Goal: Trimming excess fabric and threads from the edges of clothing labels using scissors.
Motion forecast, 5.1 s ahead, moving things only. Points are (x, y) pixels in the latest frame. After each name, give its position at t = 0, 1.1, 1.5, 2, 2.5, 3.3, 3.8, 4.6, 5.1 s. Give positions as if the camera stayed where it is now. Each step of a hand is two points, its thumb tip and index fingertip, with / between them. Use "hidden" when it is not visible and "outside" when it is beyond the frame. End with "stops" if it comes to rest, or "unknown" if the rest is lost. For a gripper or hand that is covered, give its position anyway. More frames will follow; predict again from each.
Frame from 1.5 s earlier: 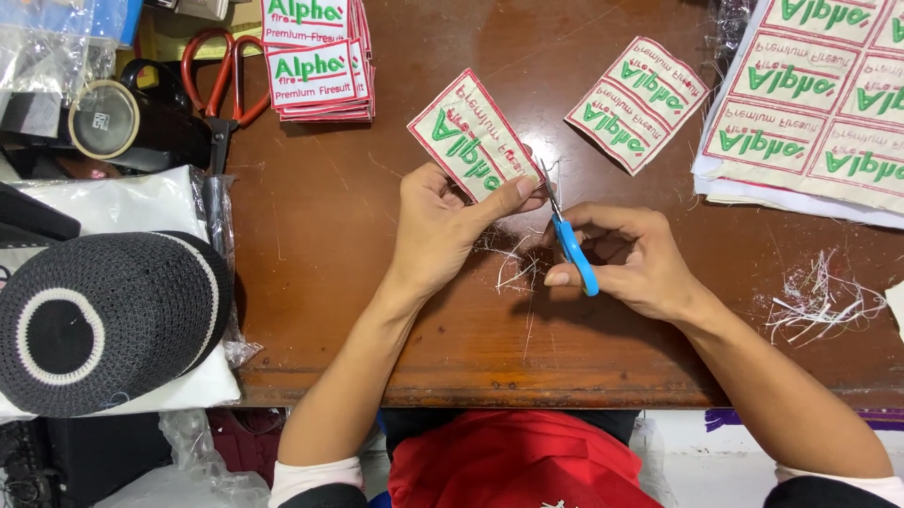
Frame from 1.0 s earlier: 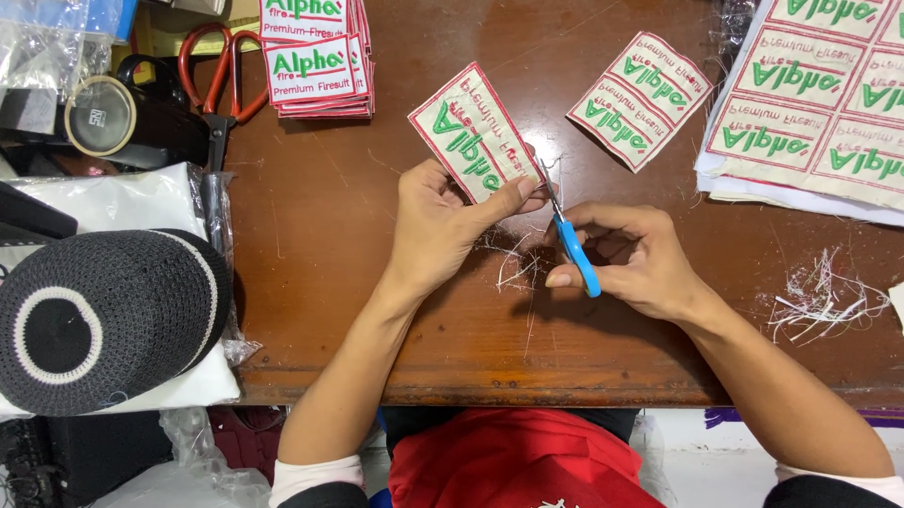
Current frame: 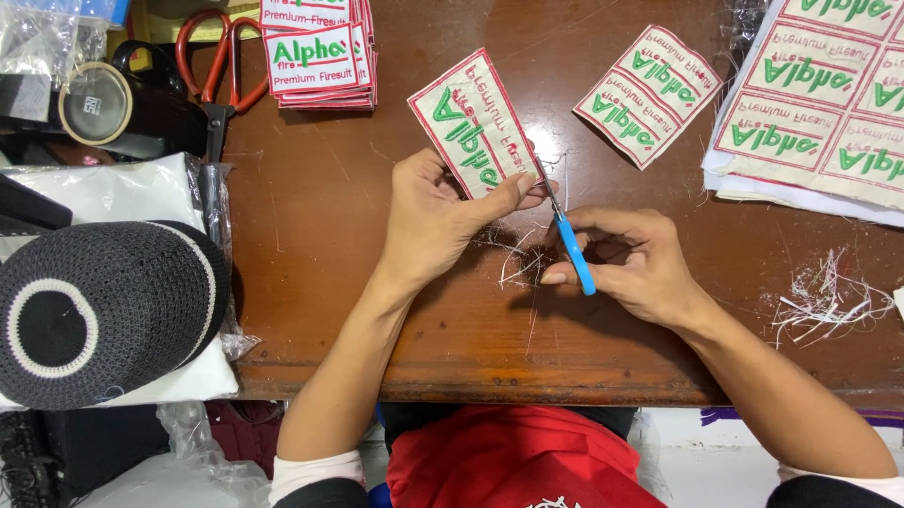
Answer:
red-bordered Alpha clothing label: (473, 127) (468, 124) (467, 123) (464, 122) (464, 122) (458, 118) (478, 137) (493, 195) (473, 213)
small blue-handled scissors: (565, 229) (560, 230) (559, 228) (560, 232) (557, 227) (574, 219) (579, 214) (572, 229) (563, 242)
left hand: (538, 185)/(520, 162) (529, 185)/(510, 162) (531, 183)/(510, 159) (529, 180)/(510, 159) (530, 180)/(509, 160) (523, 174)/(505, 150) (511, 145)/(492, 139) (529, 195)/(515, 177) (520, 211)/(510, 213)
right hand: (545, 279)/(551, 246) (545, 277)/(549, 245) (544, 276)/(548, 244) (544, 281)/(548, 248) (542, 274)/(547, 246) (546, 267)/(550, 233) (556, 252)/(556, 220) (553, 277)/(557, 242) (558, 300)/(551, 264)

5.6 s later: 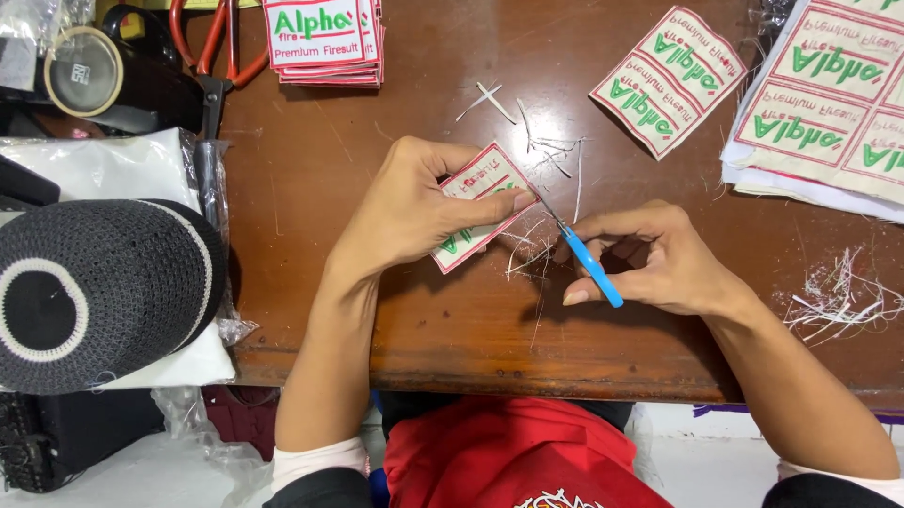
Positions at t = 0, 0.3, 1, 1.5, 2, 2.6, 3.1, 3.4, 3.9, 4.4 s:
left hand: (531, 204)/(511, 212) (528, 207)/(504, 216) (522, 206)/(499, 212) (517, 208)/(492, 213) (521, 215)/(499, 217) (515, 209)/(493, 214) (522, 209)/(499, 215) (520, 208)/(498, 213) (522, 210)/(497, 219) (525, 216)/(500, 222)

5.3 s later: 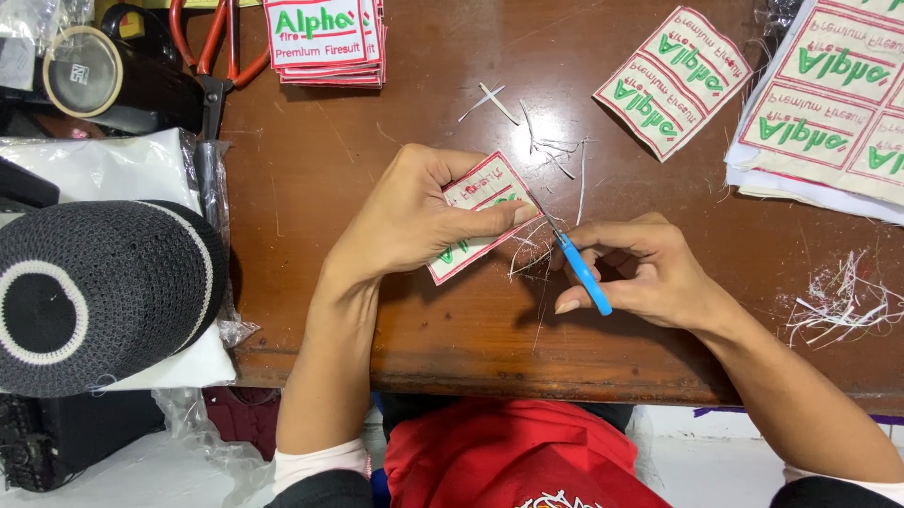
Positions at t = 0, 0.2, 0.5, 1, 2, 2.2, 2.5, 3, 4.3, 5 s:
red-bordered Alpha clothing label: (470, 217) (473, 220) (472, 219) (474, 222) (474, 223) (474, 224) (476, 226) (479, 227) (476, 223) (487, 208)
left hand: (536, 222)/(513, 226) (538, 226)/(515, 229) (537, 225)/(515, 228) (537, 228)/(517, 231) (538, 232)/(522, 231) (537, 231)/(521, 231) (542, 233)/(524, 233) (545, 240)/(524, 239) (542, 232)/(524, 232) (532, 198)/(527, 189)

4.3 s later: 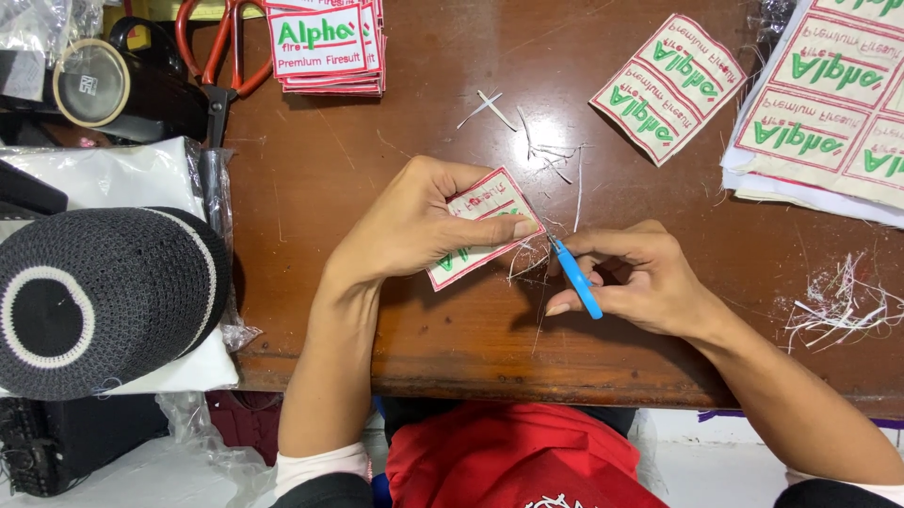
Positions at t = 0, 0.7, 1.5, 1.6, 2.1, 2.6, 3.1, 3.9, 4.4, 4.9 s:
red-bordered Alpha clothing label: (473, 227) (485, 213) (485, 218) (484, 218) (486, 222) (492, 228) (490, 226) (492, 230) (496, 236) (498, 238)
left hand: (538, 236)/(520, 235) (528, 202)/(523, 193) (533, 202)/(528, 197) (533, 203)/(529, 198) (534, 208)/(530, 203) (541, 215)/(539, 209) (541, 213)/(539, 208) (544, 219)/(544, 213) (550, 224)/(551, 218) (552, 224)/(552, 221)

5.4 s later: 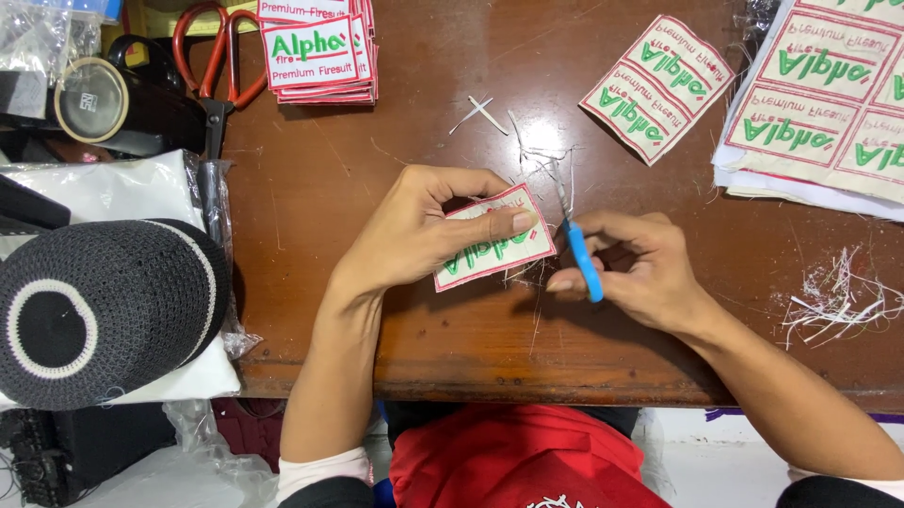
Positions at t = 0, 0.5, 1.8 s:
red-bordered Alpha clothing label: (484, 237) (488, 215) (482, 216)
small blue-handled scissors: (575, 236) (598, 208) (573, 245)
left hand: (538, 224)/(537, 219) (522, 200)/(522, 183) (514, 199)/(509, 200)
right hand: (550, 275)/(557, 245) (567, 264)/(573, 234) (564, 313)/(566, 274)

